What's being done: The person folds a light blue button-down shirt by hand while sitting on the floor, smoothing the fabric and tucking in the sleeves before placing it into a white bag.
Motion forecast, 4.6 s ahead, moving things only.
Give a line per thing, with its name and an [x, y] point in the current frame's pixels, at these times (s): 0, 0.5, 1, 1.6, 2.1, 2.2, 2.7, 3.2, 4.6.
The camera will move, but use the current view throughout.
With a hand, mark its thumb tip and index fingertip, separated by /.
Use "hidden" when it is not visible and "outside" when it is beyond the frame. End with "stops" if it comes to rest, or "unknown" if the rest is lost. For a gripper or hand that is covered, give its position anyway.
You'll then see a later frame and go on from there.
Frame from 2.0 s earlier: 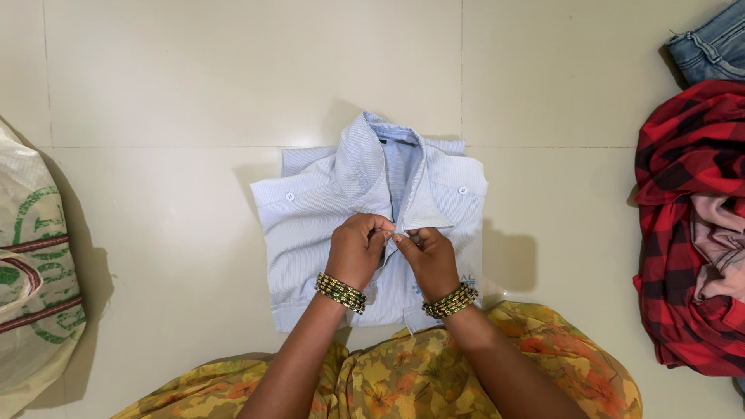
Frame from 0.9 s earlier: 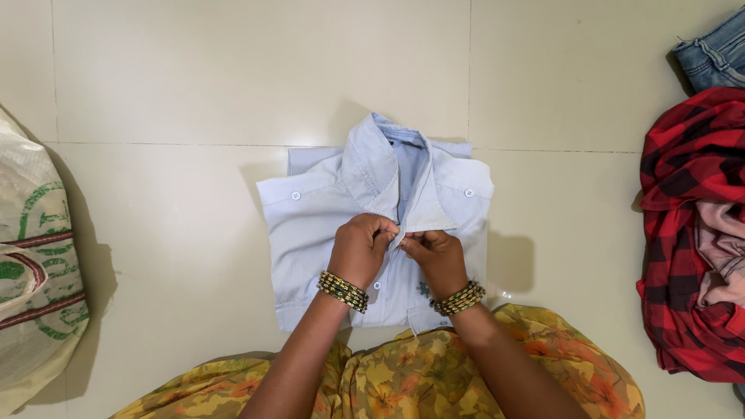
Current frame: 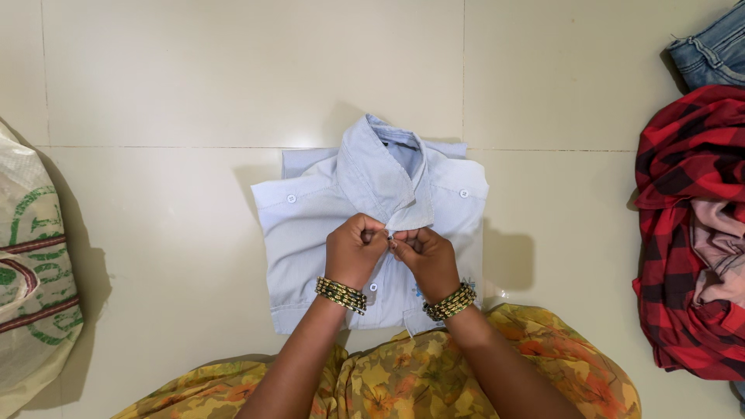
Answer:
left hand: [385, 232]/[383, 232] [388, 233]/[385, 232] [386, 233]/[379, 236] [384, 235]/[371, 241] [380, 228]/[366, 239] [378, 228]/[366, 238] [382, 229]/[368, 236] [383, 231]/[364, 236] [275, 176]/[269, 186]
right hand: [396, 244]/[394, 239] [404, 240]/[397, 240] [403, 243]/[406, 241] [397, 243]/[402, 240] [394, 239]/[396, 236] [394, 240]/[395, 237] [395, 240]/[396, 237] [402, 236]/[395, 239] [460, 183]/[473, 182]

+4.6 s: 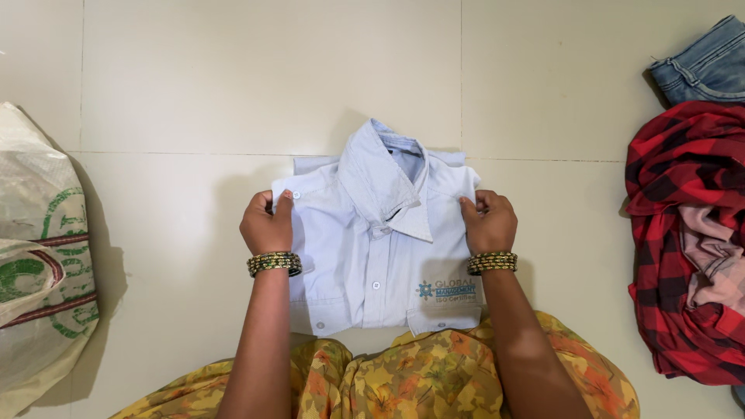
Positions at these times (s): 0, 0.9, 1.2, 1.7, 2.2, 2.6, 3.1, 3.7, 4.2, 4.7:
light blue button-down shirt: [381, 236] [379, 225] [381, 217] [394, 212] [398, 217] [401, 228] [397, 221] [395, 222] [395, 204] [392, 218]
left hand: [287, 193]/[281, 202] [288, 171]/[271, 160] [278, 176]/[250, 151] [351, 257]/[346, 259] [353, 278]/[355, 271] [348, 283]/[352, 273] [347, 284]/[347, 276] [379, 274]/[387, 265] [381, 263]/[385, 250] [390, 292]/[397, 270]
right hand: [461, 201]/[474, 200] [474, 185]/[498, 163] [467, 183]/[488, 144] [402, 273]/[399, 270] [398, 312]/[388, 301] [402, 317]/[388, 303] [386, 307]/[383, 296] [389, 277]/[405, 268] [399, 272]/[394, 257] [448, 281]/[446, 259]

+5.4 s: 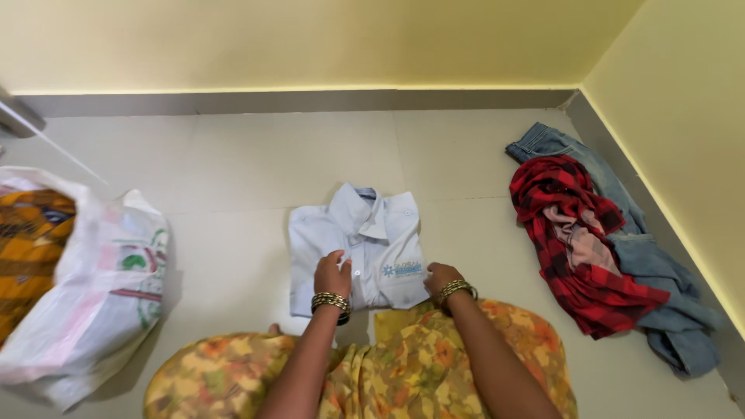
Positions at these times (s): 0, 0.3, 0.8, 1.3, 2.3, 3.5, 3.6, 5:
left hand: [349, 261]/[342, 253] [364, 232]/[359, 222] [346, 221]/[338, 218] [377, 241]/[379, 231] [353, 259]/[333, 237] [338, 262]/[329, 246] [330, 274]/[330, 270] [356, 296]/[354, 305]
right hand: [426, 282]/[431, 272] [410, 281]/[421, 288] [412, 287]/[422, 287] [378, 267]/[380, 250] [367, 255]/[381, 229] [386, 258]/[390, 241] [375, 272]/[373, 266] [380, 289]/[383, 285]

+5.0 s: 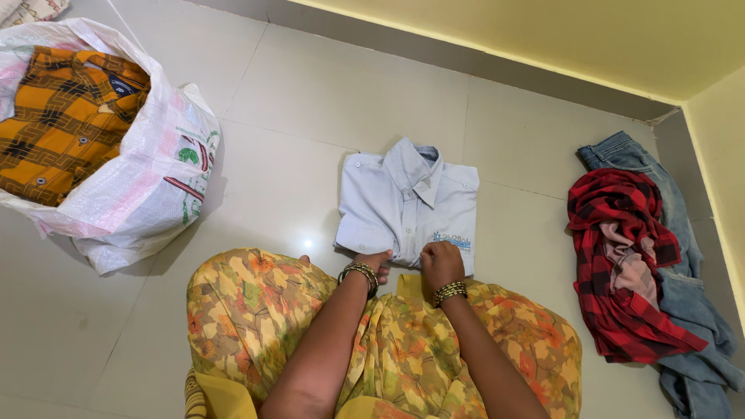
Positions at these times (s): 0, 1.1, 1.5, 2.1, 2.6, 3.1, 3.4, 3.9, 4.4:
light blue button-down shirt: [407, 209] [404, 209] [403, 209] [396, 215] [406, 244] [347, 172] [85, 123] [38, 145] [46, 176]
left hand: [391, 252]/[386, 261] [397, 230]/[401, 225] [391, 228]/[370, 204] [360, 197]/[323, 179] [386, 238]/[364, 229] [292, 205]/[278, 189] outside outside [94, 190]/[18, 134]
right hand: [421, 253]/[425, 250] [432, 238]/[430, 228] [415, 234]/[434, 217] [446, 219]/[474, 214] [424, 248]/[427, 254] [380, 209]/[385, 181] [154, 163]/[155, 156] [82, 175]/[99, 149] [120, 197]/[81, 144]

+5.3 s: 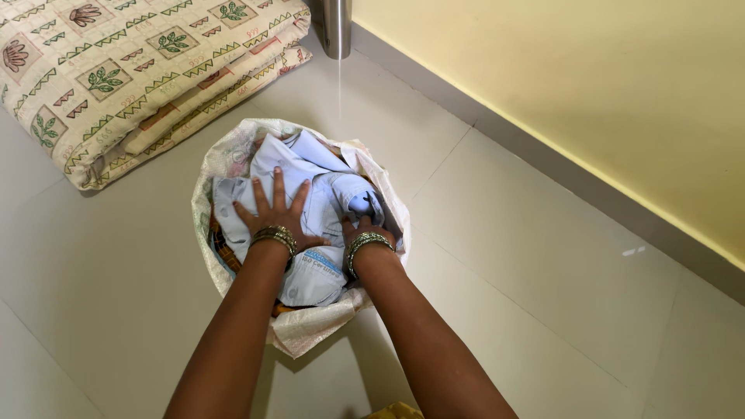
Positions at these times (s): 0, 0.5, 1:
light blue button-down shirt: [300, 219] [287, 214] [276, 225]
left hand: [325, 246]/[304, 180] [315, 180]/[312, 161] [324, 228]/[311, 169]
right hand: [353, 268]/[347, 219] [329, 224]/[330, 198] [329, 235]/[323, 198]

